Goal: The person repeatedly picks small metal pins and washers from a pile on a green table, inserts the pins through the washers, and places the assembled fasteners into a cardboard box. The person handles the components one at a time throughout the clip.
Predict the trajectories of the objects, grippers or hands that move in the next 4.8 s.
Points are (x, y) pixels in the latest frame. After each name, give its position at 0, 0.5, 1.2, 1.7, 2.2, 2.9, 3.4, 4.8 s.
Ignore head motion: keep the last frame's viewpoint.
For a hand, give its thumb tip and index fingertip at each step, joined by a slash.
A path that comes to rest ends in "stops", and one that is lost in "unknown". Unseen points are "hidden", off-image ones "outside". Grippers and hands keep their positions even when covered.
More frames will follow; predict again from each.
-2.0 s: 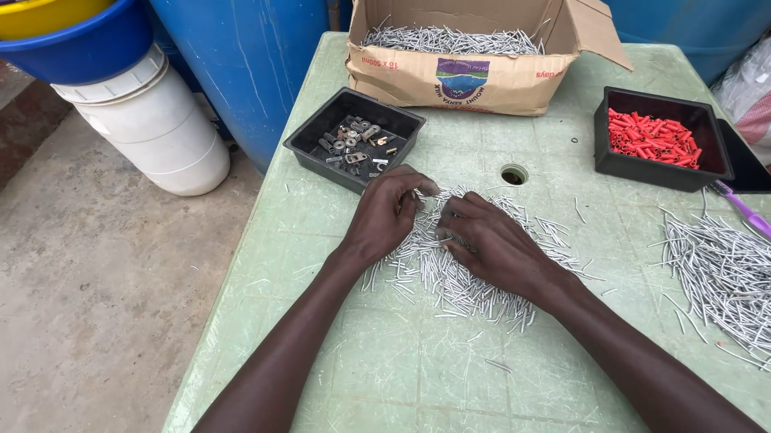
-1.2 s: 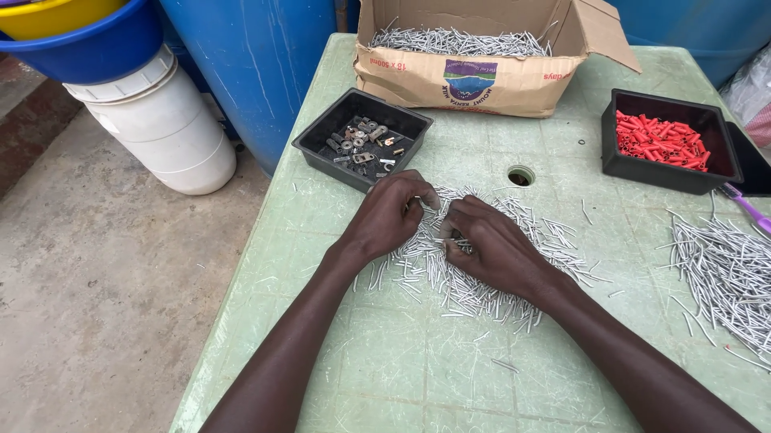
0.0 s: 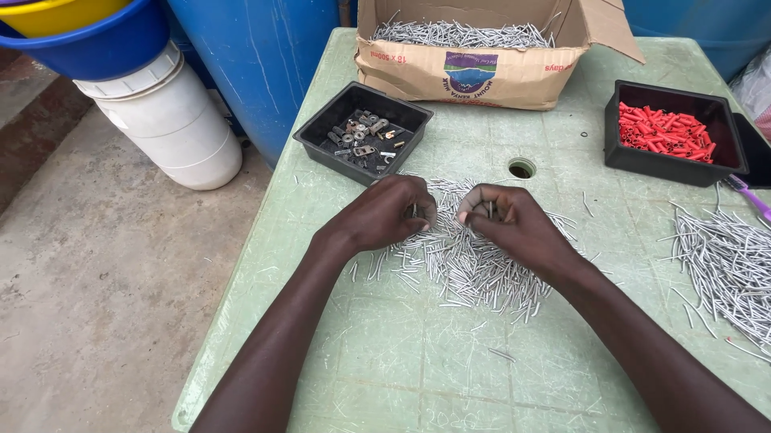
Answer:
first bunch of metal pins: (485, 210) (495, 215) (492, 213) (489, 212) (502, 209) (493, 206) (500, 215) hidden
left hand: (427, 229)/(431, 228) (426, 238)/(428, 235) (452, 214)/(462, 196) (432, 228)/(440, 226) (439, 247)/(446, 243) (450, 220)/(457, 207) (432, 267)/(430, 264) (424, 254)/(424, 258)
right hand: (466, 224)/(456, 220) (463, 218)/(460, 227) (479, 197)/(474, 194) (453, 207)/(447, 209) (496, 186)/(482, 193) (461, 206)/(458, 203) (487, 189)/(475, 201) (461, 214)/(452, 205)

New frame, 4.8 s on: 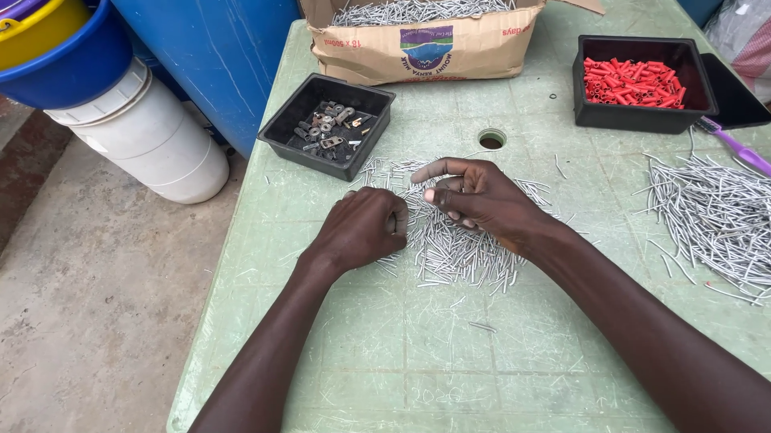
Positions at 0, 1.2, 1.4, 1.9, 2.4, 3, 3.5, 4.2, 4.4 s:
first bunch of metal pins: hidden hidden hidden (472, 203) (465, 221) hidden hidden hidden hidden
left hand: (396, 238)/(396, 242) (415, 191)/(416, 175) (416, 192)/(417, 175) (409, 171)/(409, 156) (456, 209)/(449, 174) (372, 216)/(379, 210) (373, 251)/(377, 251) (366, 190)/(369, 159) (354, 183)/(362, 174)
right hand: (422, 194)/(415, 186) (439, 280)/(441, 290) (440, 280)/(446, 287) (465, 192)/(459, 201) (452, 186)/(439, 204) (416, 196)/(409, 220) (395, 254)/(394, 254) (359, 271)/(362, 279) (369, 275)/(376, 281)

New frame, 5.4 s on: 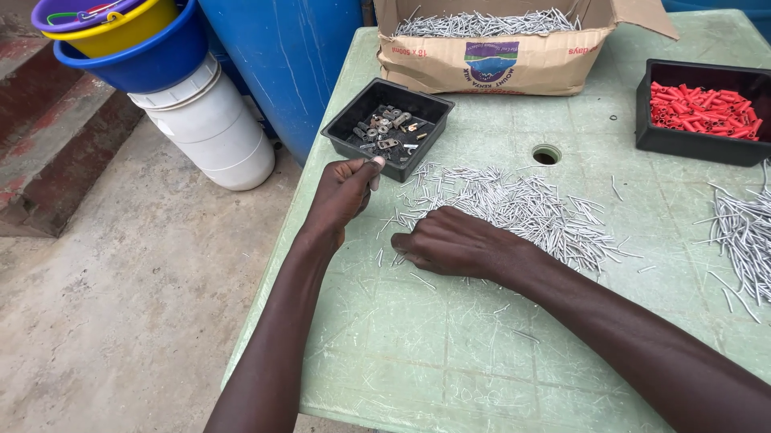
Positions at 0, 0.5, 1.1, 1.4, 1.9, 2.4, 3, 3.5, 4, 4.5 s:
first bunch of metal pins: hidden hidden hidden hidden hidden hidden (483, 214) (466, 230) hidden hidden
left hand: (383, 166)/(381, 189) (381, 232)/(371, 244) (380, 267)/(375, 266) (383, 272)/(376, 270) (422, 164)/(426, 164) (428, 174)/(429, 173) (470, 192)/(470, 193) (486, 157)/(512, 155) (429, 240)/(439, 231) (438, 237)/(439, 234)
right hand: (412, 249)/(418, 256) (411, 254)/(414, 248) (418, 255)/(415, 246) (424, 251)/(430, 255) (418, 256)/(415, 240) (428, 244)/(419, 233) (474, 170)/(463, 193) (473, 183)/(451, 212) (523, 146)/(540, 195) (533, 158)/(551, 206)

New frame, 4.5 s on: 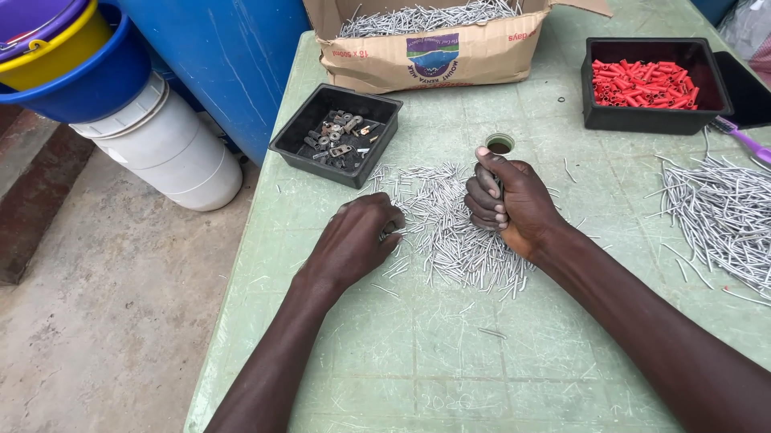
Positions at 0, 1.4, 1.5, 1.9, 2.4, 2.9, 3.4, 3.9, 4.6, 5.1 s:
first bunch of metal pins: hidden (482, 200) (472, 205) (493, 175) outside hidden hidden hidden hidden hidden
second bunch of metal pins: hidden hidden hidden hidden hidden hidden hidden hidden (472, 181) (440, 192)
left hand: (396, 240)/(397, 237) (449, 169)/(455, 161) (467, 173)/(472, 157) (455, 169)/(456, 135) (435, 177)/(436, 156) (440, 191)/(447, 178) (459, 199)/(468, 195) (471, 197)/(487, 185) (486, 188)/(502, 185) (439, 181)/(451, 167)
right hand: (476, 150)/(498, 197) (475, 164)/(463, 179) (476, 159)/(456, 182) (480, 147)/(468, 152) outside (492, 150)/(473, 134) (500, 230)/(483, 226) (511, 198)/(505, 198) (482, 202)/(471, 199) (491, 225)/(473, 205)

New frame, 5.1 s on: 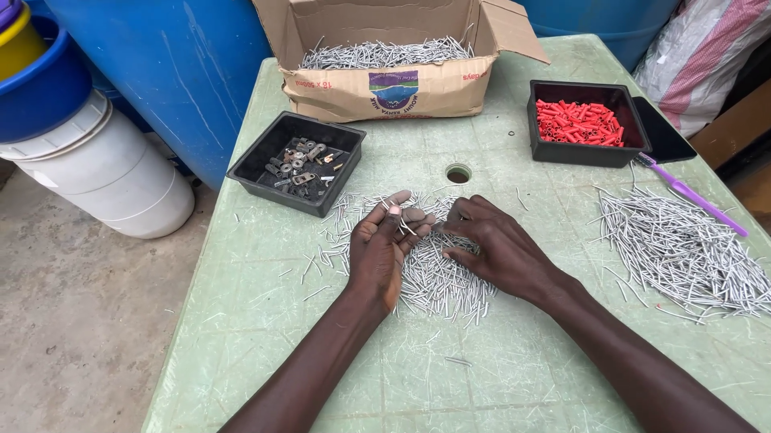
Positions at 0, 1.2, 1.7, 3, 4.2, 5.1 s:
second bunch of metal pins: (400, 220) (415, 232) (404, 233) (405, 238) (393, 241) (384, 237)
left hand: (398, 209)/(410, 196) (409, 218)/(426, 208) (384, 209)/(409, 215) (376, 205)/(418, 198) (389, 211)/(404, 223) (377, 202)/(388, 230)
right hand: (449, 252)/(432, 233) (446, 213)/(437, 211) (444, 194)/(433, 187) (407, 223)/(405, 220) (458, 238)/(458, 244) (452, 243)/(452, 241)

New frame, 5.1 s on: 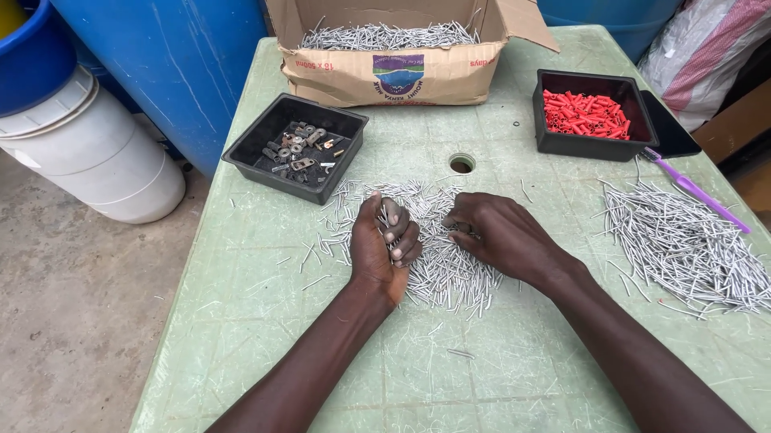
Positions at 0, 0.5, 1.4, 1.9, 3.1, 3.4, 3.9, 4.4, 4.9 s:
second bunch of metal pins: (387, 229) (391, 229) (404, 235) (392, 229) (405, 230) (424, 253) (399, 231) (407, 230) (407, 228)
left hand: (380, 192)/(391, 222) (386, 193)/(398, 221) (376, 197)/(415, 193) (386, 192)/(398, 218) (402, 197)/(417, 224) (398, 208)/(434, 220) (400, 199)/(406, 235) (408, 197)/(415, 234) (408, 198)/(417, 232)
right hand: (457, 236)/(456, 234) (448, 230)/(448, 223) (416, 215)/(412, 218) (500, 210)/(497, 215) (497, 236)/(492, 239) (458, 224)/(452, 220) (530, 204)/(521, 197) (509, 212)/(521, 218) (517, 217)/(523, 223)

